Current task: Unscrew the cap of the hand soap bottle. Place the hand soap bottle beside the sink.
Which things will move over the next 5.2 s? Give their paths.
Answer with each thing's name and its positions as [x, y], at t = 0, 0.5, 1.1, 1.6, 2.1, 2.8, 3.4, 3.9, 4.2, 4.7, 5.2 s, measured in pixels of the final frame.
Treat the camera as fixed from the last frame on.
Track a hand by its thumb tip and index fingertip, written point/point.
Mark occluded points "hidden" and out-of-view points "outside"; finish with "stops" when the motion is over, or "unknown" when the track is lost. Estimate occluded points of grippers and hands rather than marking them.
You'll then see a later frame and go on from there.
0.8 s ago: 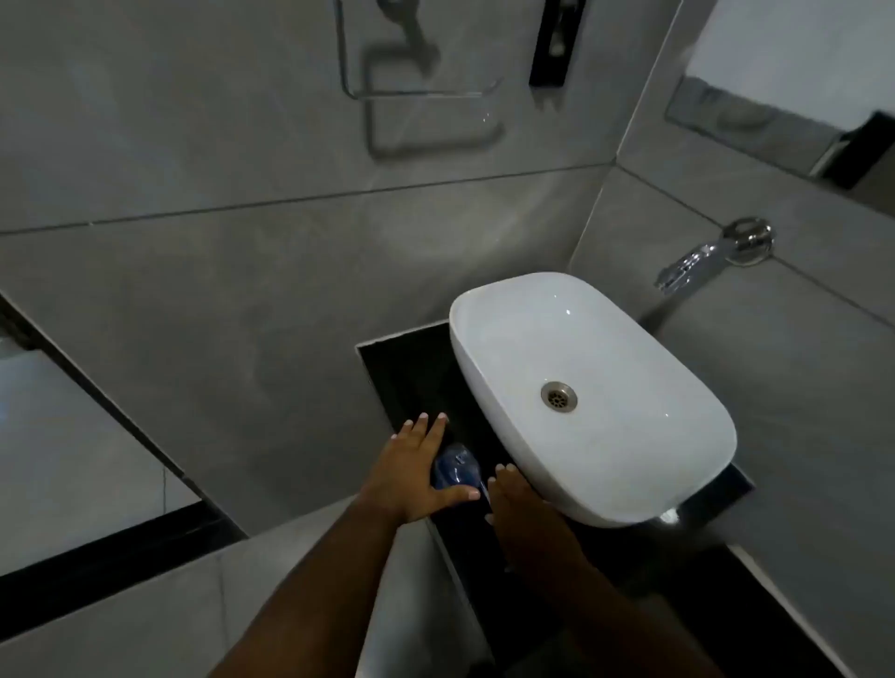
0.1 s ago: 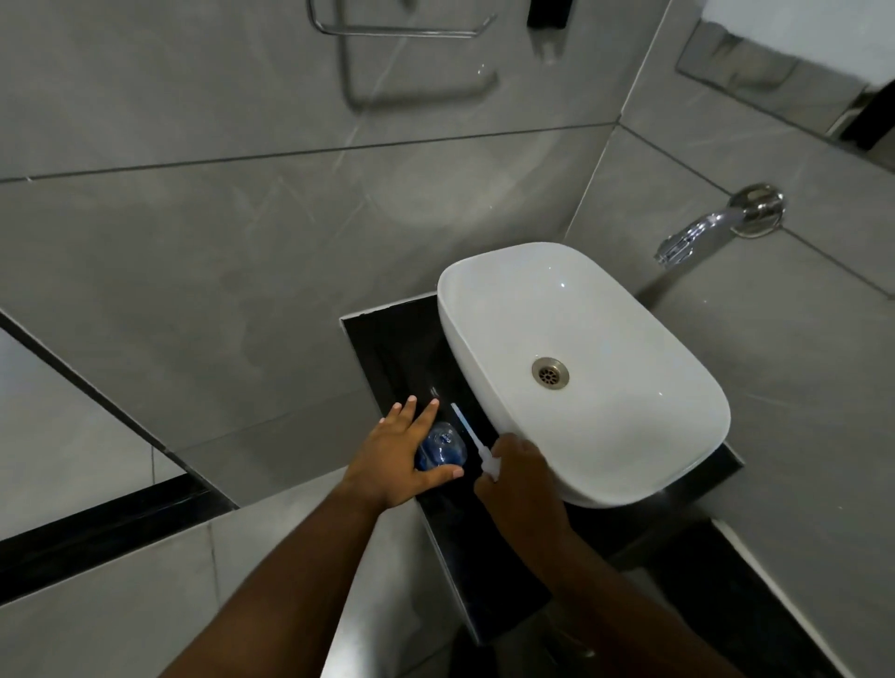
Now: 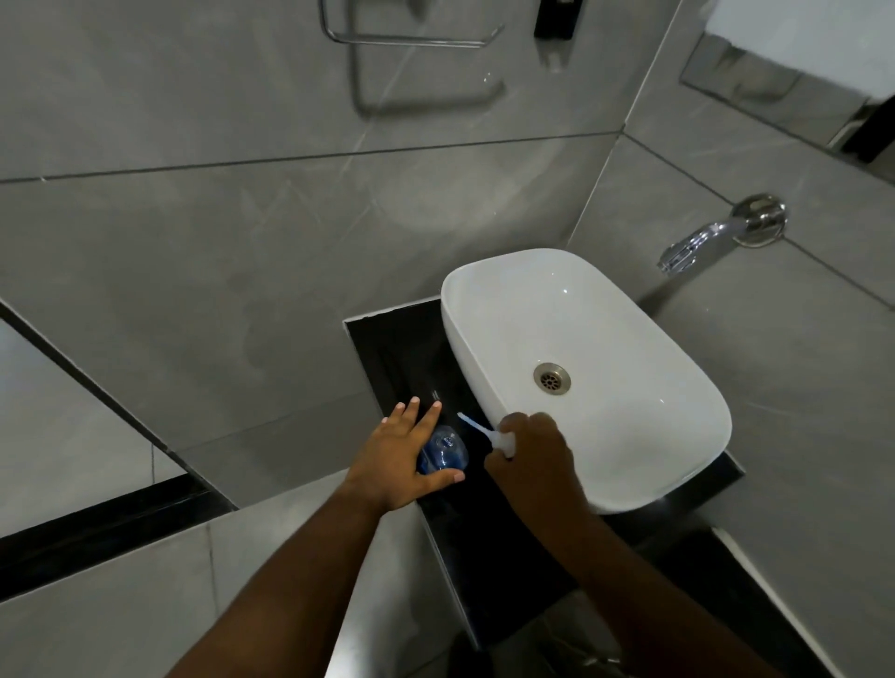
white pump cap with tube: [499, 440] [482, 414] [448, 433] [450, 436] [451, 432] [454, 434] [450, 438] [443, 440] [442, 441] [456, 436] [453, 439]
right hand: [494, 444]/[502, 428] [475, 419]/[467, 394] [431, 444]/[439, 413] [442, 450]/[445, 425] [442, 445]/[454, 427] [442, 447]/[443, 423] [446, 448]/[449, 419] [438, 443]/[450, 440] [435, 444]/[445, 431] [466, 424]/[446, 409] [454, 436]/[455, 427]

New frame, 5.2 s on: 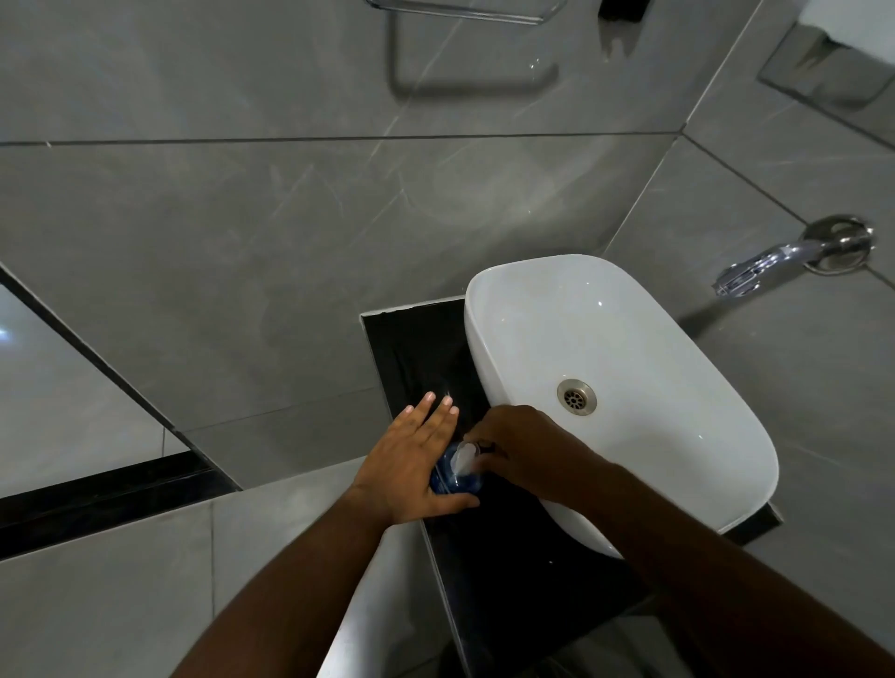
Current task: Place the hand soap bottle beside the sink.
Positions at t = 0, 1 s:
blue hand soap bottle: [453, 475] [441, 460]
white pump cap with tube: [466, 457] [452, 439]
left hand: [476, 495]/[455, 405] [461, 485]/[434, 423]

